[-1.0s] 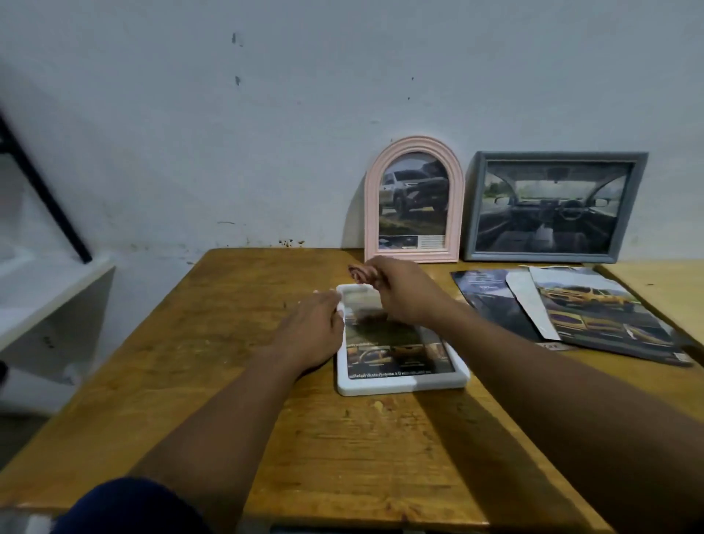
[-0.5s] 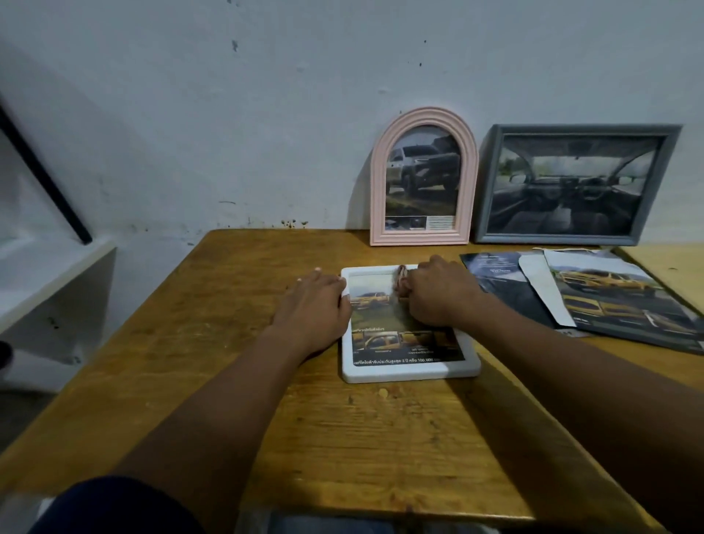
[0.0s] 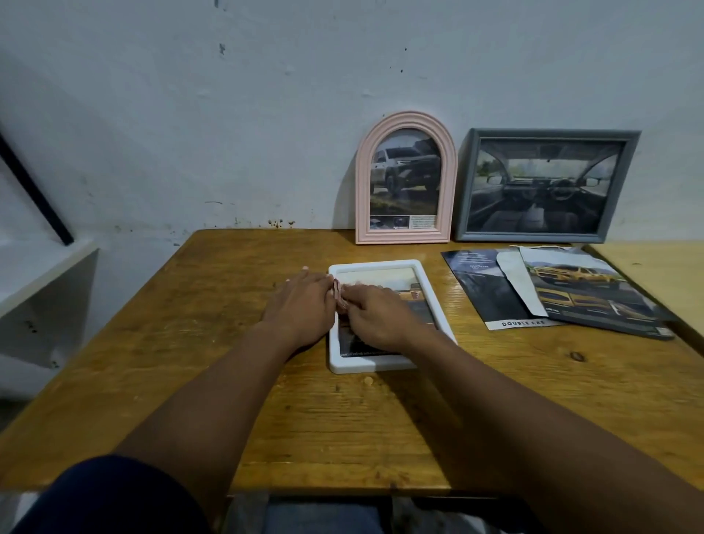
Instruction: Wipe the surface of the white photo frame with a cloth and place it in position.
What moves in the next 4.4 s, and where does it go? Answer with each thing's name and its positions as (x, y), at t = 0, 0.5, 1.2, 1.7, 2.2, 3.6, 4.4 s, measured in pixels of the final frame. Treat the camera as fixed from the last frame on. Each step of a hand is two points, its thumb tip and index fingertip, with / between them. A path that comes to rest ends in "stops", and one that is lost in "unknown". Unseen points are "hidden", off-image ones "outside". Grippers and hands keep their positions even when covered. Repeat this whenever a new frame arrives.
small pink patterned cloth: (340, 297) (367, 304) (397, 333) (348, 283) (385, 276) (391, 347) (409, 283)
left hand: (329, 290)/(330, 289) (330, 290)/(328, 278) (331, 290)/(326, 281) (328, 287)/(330, 273) (334, 282)/(330, 268) (335, 287)/(331, 275) (387, 288)/(382, 266)
right hand: (346, 304)/(338, 307) (353, 334)/(375, 308) (400, 334)/(412, 349) (366, 288)/(353, 293) (388, 284)/(394, 280) (406, 336)/(395, 347) (421, 295)/(414, 271)

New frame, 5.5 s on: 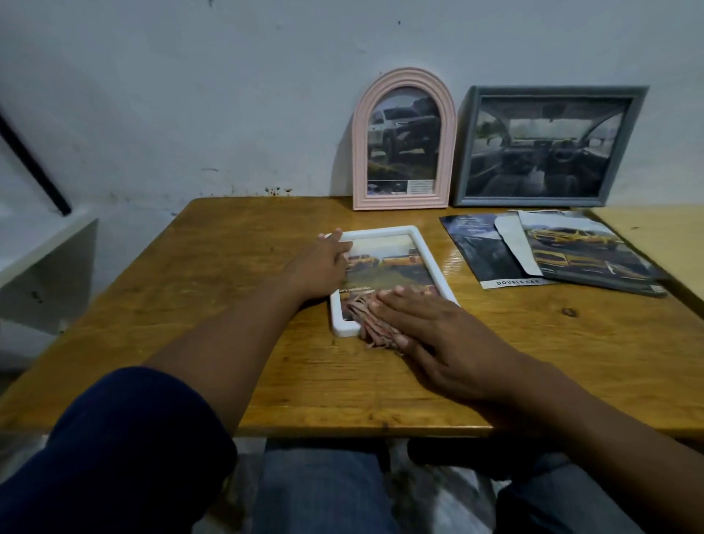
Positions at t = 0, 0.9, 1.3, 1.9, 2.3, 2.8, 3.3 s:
white photo frame: (388, 277) (387, 277) (389, 284) (388, 278) (388, 276) (374, 266) (304, 145)
small pink patterned cloth: (376, 319) (318, 280) (340, 247) (423, 239) (471, 264) (476, 309) hidden
left hand: (344, 254)/(350, 240) (298, 271)/(291, 271) (323, 265)/(311, 236) (367, 262)/(348, 244) (357, 264)/(345, 254) (332, 261)/(325, 258) (267, 159)/(252, 140)
right hand: (397, 334)/(373, 298) (335, 281)/(311, 267) (353, 246)/(335, 231) (431, 257)/(436, 249) (475, 261)/(487, 263) (412, 245)/(423, 242) (342, 152)/(342, 134)

